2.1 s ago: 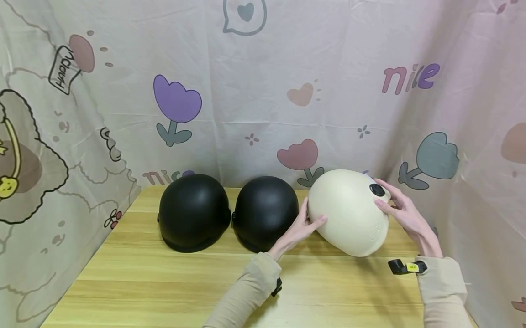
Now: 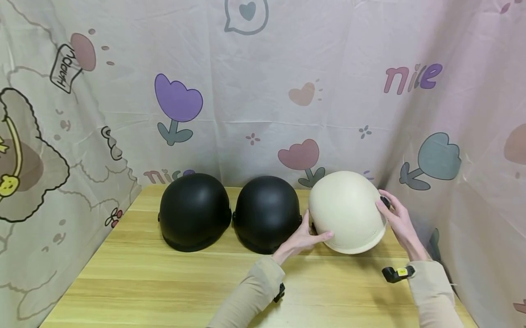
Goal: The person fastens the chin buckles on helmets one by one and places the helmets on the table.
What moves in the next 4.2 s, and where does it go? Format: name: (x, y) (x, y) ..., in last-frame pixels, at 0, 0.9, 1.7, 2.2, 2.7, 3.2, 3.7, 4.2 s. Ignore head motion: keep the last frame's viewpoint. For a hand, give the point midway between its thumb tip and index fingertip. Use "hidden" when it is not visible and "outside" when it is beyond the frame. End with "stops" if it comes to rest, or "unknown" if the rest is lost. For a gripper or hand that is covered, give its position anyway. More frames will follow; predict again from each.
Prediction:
right hand: (377, 196) (372, 203) (371, 207) (372, 212) (371, 214) (372, 217) (373, 214) (375, 212)

